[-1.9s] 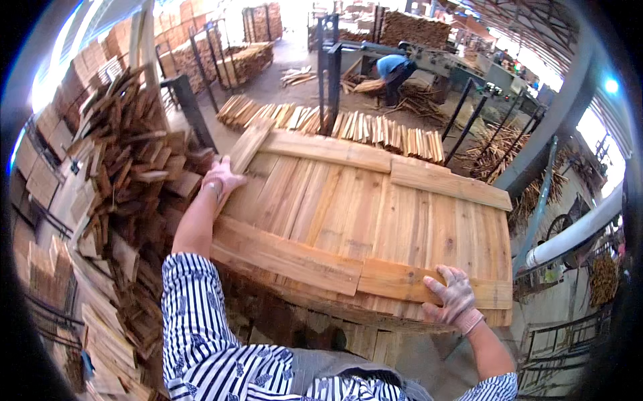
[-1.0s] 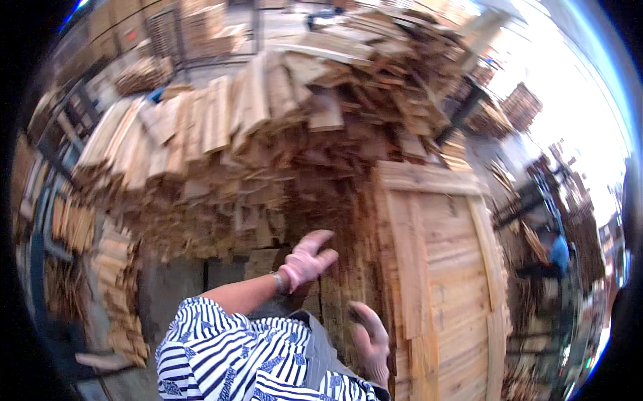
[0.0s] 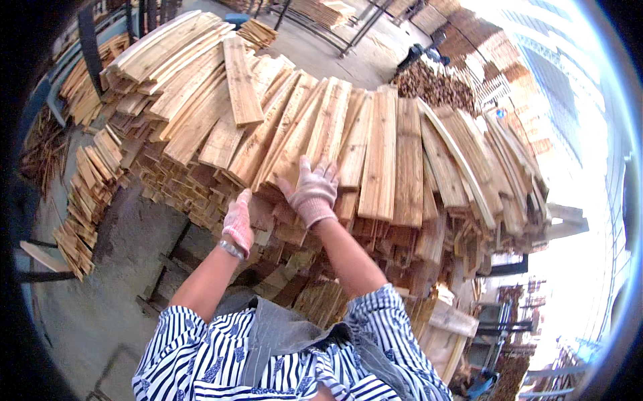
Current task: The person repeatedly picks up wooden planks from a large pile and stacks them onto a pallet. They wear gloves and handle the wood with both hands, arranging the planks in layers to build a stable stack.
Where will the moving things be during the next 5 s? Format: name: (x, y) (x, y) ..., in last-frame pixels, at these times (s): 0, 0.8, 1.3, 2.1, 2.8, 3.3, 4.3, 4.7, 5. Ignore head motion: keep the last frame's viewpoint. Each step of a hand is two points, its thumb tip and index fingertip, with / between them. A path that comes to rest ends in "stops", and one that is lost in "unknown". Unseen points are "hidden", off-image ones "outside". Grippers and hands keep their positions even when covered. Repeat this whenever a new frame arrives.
wooden plank: (452, 319) (452, 319) (452, 319) (452, 319) hidden hidden (441, 243) stops
bundle of wooden planks: (311, 135) (316, 150) (283, 224) (425, 195) (389, 382) (406, 374) (406, 374) (408, 375) (402, 373)
pale wooden plank: hidden hidden hidden hidden (448, 272) (443, 249) (432, 255) stops
left hand: (250, 191)/(261, 192) (304, 162)/(311, 167) (275, 210)/(287, 219) (414, 188)/(410, 191) (447, 276)/(457, 254) (438, 260)/(450, 248) (438, 250)/(445, 239) (437, 244)/(447, 232) (436, 243)/(444, 231)
right hand: (282, 179)/(311, 156) (308, 171)/(337, 162) (296, 239)/(311, 225) (413, 214)/(436, 222) (383, 381)/(389, 399) (424, 339)/(421, 352) (412, 307)/(415, 322) (390, 371)/(395, 395) (384, 377)/outside

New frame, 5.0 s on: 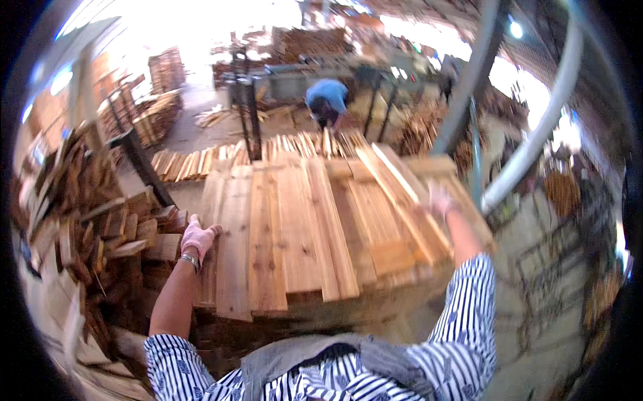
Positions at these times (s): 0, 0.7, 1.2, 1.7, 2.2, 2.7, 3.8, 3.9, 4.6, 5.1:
bundle of wooden planks: (404, 198) (383, 205) (388, 216) (202, 282) stops
left hand: (217, 227)/(196, 216) (214, 227)/(194, 217) (224, 225)/(204, 215) (241, 218)/(223, 214) (284, 387)/(265, 387) unknown
right hand: (411, 212)/(431, 179) (377, 215)/(395, 193) (379, 223)/(391, 207) (352, 237)/(346, 215) (299, 344)/(269, 346) outside outside outside outside outside

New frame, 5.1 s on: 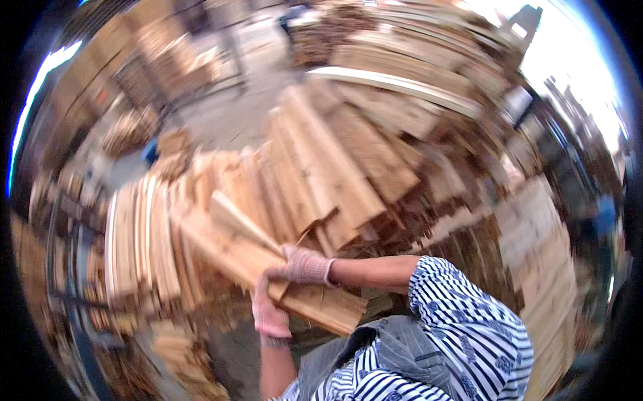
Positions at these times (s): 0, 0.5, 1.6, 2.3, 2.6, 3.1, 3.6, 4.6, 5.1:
bundle of wooden planks: (259, 261) (304, 145) (523, 263) (532, 299) (518, 291) (521, 280) hidden hidden hidden
left hand: (265, 276)/(269, 267) (245, 192)/(242, 179) (530, 242)/(522, 220) (496, 215)/(503, 199) (492, 215)/(500, 201) (493, 210)/(498, 197) (469, 230)/(473, 220) (208, 133)/(210, 133) (219, 128)/(224, 131)
right hand: (266, 275)/(285, 257) (348, 137)/(344, 127) (527, 280)/(546, 285) (525, 289)/(540, 294) (505, 283)/(523, 286) (523, 278)/(532, 283) (475, 180)/(477, 163) (208, 123)/(221, 120) (225, 126)/(238, 119)

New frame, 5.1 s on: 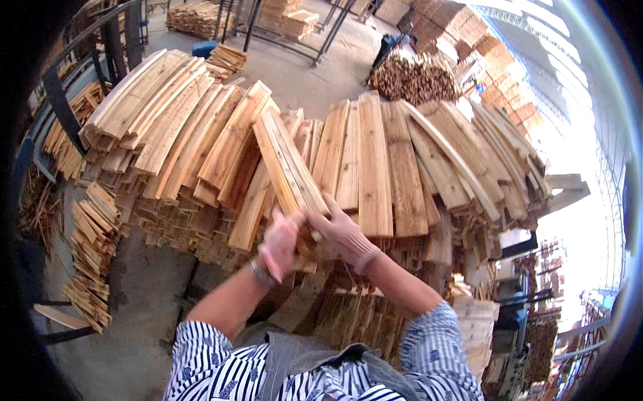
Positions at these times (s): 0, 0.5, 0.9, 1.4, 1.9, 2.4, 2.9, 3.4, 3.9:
bundle of wooden planks: (289, 172) (291, 250) (414, 237) (468, 353) (444, 347) (466, 355) (547, 338) (532, 331) hidden
orange wooden plank: hidden hidden hidden hidden hidden hidden (547, 330) (534, 314) (465, 302)
light wooden plank: hidden hidden hidden hidden hidden hidden (536, 352) (524, 351) outside
wooden plank: hidden hidden hidden hidden hidden hidden hidden (548, 312) (497, 302)
wooden plank: hidden hidden hidden hidden hidden hidden hidden (539, 345) (449, 399)
left hand: (300, 208)/(298, 204) (265, 238)/(272, 230) (377, 232)/(378, 238) (482, 323)/(473, 332) (470, 332)/(458, 346) (485, 350)/(477, 356) (539, 340)/(535, 347) (533, 323)/(542, 318) (457, 299)/(474, 316)
right hand: (309, 215)/(324, 201) (314, 336)/(330, 293) (384, 310)/(427, 277) (468, 365)/(475, 364) outside (436, 389)/(447, 398) (519, 342)/(538, 360) (518, 347)/(537, 359) outside

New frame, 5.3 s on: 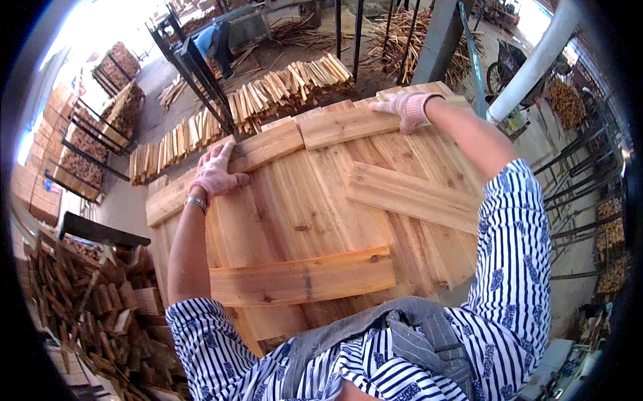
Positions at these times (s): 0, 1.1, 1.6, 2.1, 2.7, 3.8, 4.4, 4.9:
orange wooden plank: (291, 281) (291, 281) (265, 283) (191, 296) (259, 313) (255, 358) (188, 348) (270, 314)
light wooden plank: (427, 200) (430, 194) (422, 179) (414, 174) (410, 182) (450, 256) (437, 245) (489, 241)
wooden plank: (223, 168) (211, 212) stops
left hand: (245, 182)/(230, 143) (265, 212)/(253, 180) (287, 301)/(267, 251) (226, 349)/(183, 331) (206, 334)/(220, 318) (195, 373)/(201, 352) (152, 358)/(155, 324) (275, 342)/(248, 300)
right hand: (406, 130)/(371, 105) (436, 226)/(431, 188) (435, 206)/(427, 177) (426, 206)/(418, 175) (420, 208)/(409, 179) (495, 246)/(489, 240) (486, 243)/(482, 242) (498, 243)/(507, 220)

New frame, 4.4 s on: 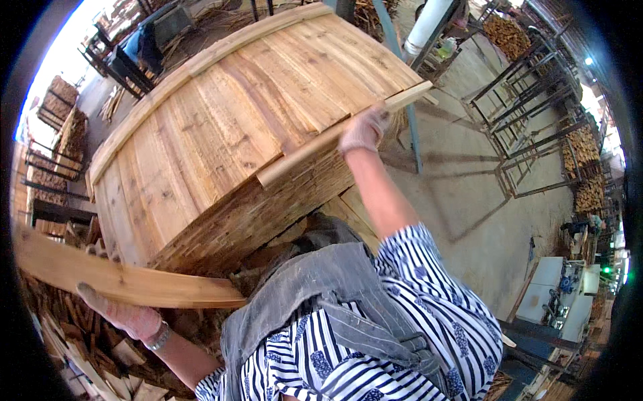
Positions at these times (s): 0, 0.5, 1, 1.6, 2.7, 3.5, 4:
orange wooden plank: (121, 281) (159, 192) (174, 214) (170, 226) (169, 216) hidden hidden
light wooden plank: (347, 133) (387, 105) (325, 94) (313, 110) hidden hidden hidden
left hand: (83, 281)/(90, 258) (169, 227)/(134, 176) (205, 214)/(190, 179) (192, 229)/(173, 194) (303, 372)/(301, 372) outside outside
right hand: (386, 103)/(390, 112) (384, 86)/(392, 69) (342, 108)/(318, 84) (340, 110)/(307, 100) (275, 308)/(266, 307) (263, 386)/(255, 380) outside

